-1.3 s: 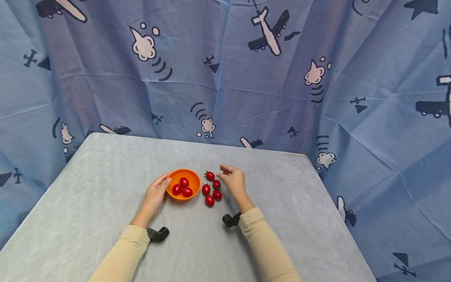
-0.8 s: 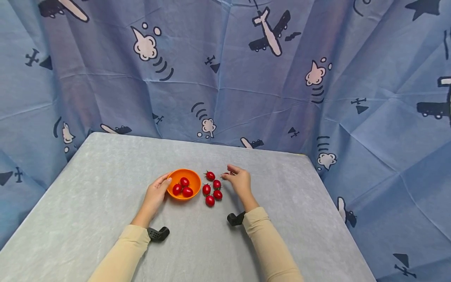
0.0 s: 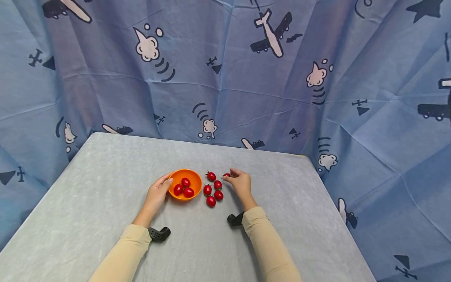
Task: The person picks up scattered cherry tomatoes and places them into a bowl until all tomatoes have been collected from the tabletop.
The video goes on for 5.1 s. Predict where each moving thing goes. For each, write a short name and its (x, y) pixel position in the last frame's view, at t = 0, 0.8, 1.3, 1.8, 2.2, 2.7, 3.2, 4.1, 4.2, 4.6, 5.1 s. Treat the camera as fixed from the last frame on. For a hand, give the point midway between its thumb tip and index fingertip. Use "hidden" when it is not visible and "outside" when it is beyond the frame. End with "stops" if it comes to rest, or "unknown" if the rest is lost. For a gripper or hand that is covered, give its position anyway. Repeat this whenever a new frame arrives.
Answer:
red cherry tomato: (228, 175) (228, 176) (228, 175) (228, 176) (226, 175) (220, 174) (216, 174) (201, 174) (199, 175) (192, 178) (187, 178)
right hand: (234, 173) (233, 174) (232, 173) (231, 175) (230, 174) (225, 172) (220, 172) (206, 173) (205, 174) (197, 176) (191, 175)

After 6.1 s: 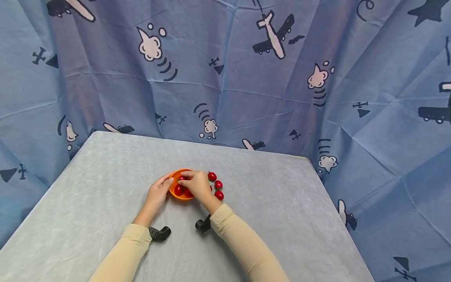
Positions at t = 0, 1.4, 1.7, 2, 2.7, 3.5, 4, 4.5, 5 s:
right hand: (188, 177) (206, 171) (217, 167) (222, 168) (222, 170) (220, 173) stops

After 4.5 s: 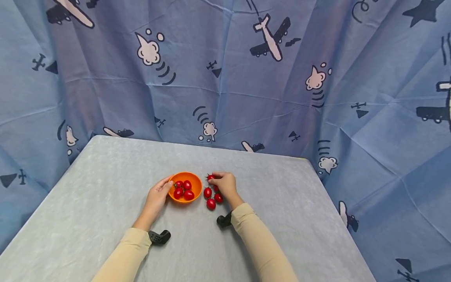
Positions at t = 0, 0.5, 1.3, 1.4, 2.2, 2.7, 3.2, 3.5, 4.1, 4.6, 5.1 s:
red cherry tomato: (211, 178) (212, 176) (212, 174) (211, 174) (208, 175) (205, 174) (201, 174) (199, 175) (196, 177) (193, 180) (189, 183)
right hand: (218, 177) (218, 175) (219, 173) (219, 173) (215, 173) (212, 173) (209, 173) (206, 174) (202, 176) (199, 178) (196, 181)

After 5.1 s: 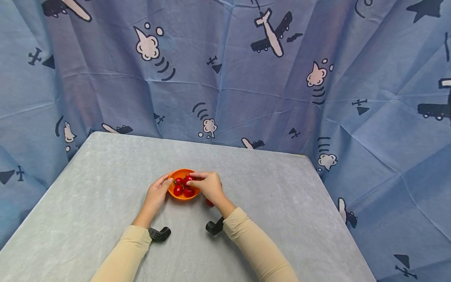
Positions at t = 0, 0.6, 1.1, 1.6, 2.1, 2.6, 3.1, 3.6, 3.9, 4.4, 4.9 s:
red cherry tomato: (189, 180) (185, 184) (183, 185) (182, 187) (181, 190) (181, 191) (181, 192) stops
right hand: (196, 178) (191, 182) (190, 184) (189, 186) (187, 189) (187, 190) (187, 190) (197, 182) (203, 179) (213, 175) (219, 174)

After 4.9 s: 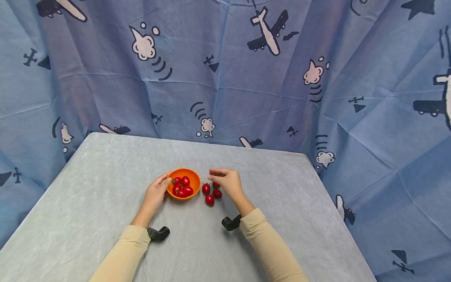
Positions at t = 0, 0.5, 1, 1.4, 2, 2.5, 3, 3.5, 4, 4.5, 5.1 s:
red cherry tomato: (216, 185) (216, 185) (216, 185) (216, 185) (216, 185) (215, 182) (215, 183) (215, 181) (215, 176) (212, 175) (207, 174)
right hand: (217, 173) (223, 174) (226, 175) (226, 177) (225, 178) (223, 180) (221, 181) (221, 179) (221, 174) (218, 173) (214, 171)

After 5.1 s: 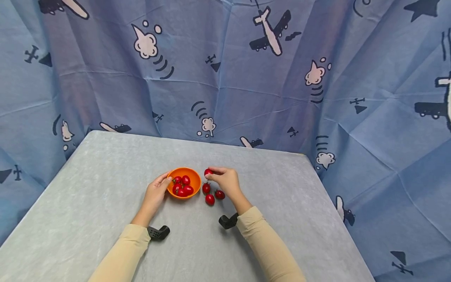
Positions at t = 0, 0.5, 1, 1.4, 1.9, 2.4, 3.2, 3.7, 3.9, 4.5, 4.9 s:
red cherry tomato: (208, 173) (202, 173) (197, 173) (192, 176) (187, 177) (185, 178) (182, 180) stops
right hand: (215, 171) (208, 171) (203, 172) (198, 174) (193, 175) (191, 176) (189, 178) (188, 179) (191, 177) (215, 173) (223, 178)

